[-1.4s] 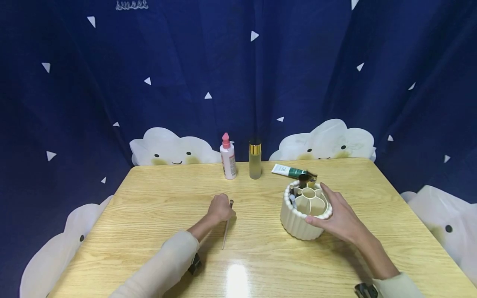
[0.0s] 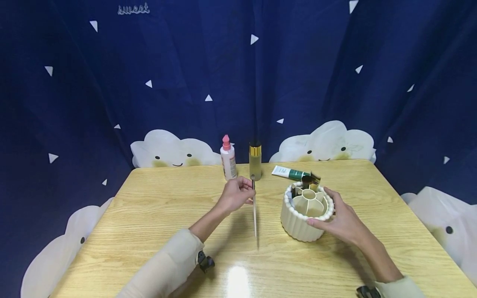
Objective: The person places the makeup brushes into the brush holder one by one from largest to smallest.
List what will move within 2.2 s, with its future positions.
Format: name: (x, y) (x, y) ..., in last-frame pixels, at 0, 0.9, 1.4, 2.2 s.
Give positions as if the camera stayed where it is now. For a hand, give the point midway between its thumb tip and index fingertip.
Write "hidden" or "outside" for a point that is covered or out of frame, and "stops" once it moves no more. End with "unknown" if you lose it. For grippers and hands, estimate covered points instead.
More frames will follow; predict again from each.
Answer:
thin makeup brush: (254, 209) (281, 188) (284, 194) (291, 202)
left hand: (256, 190) (273, 176) (279, 185) (290, 198)

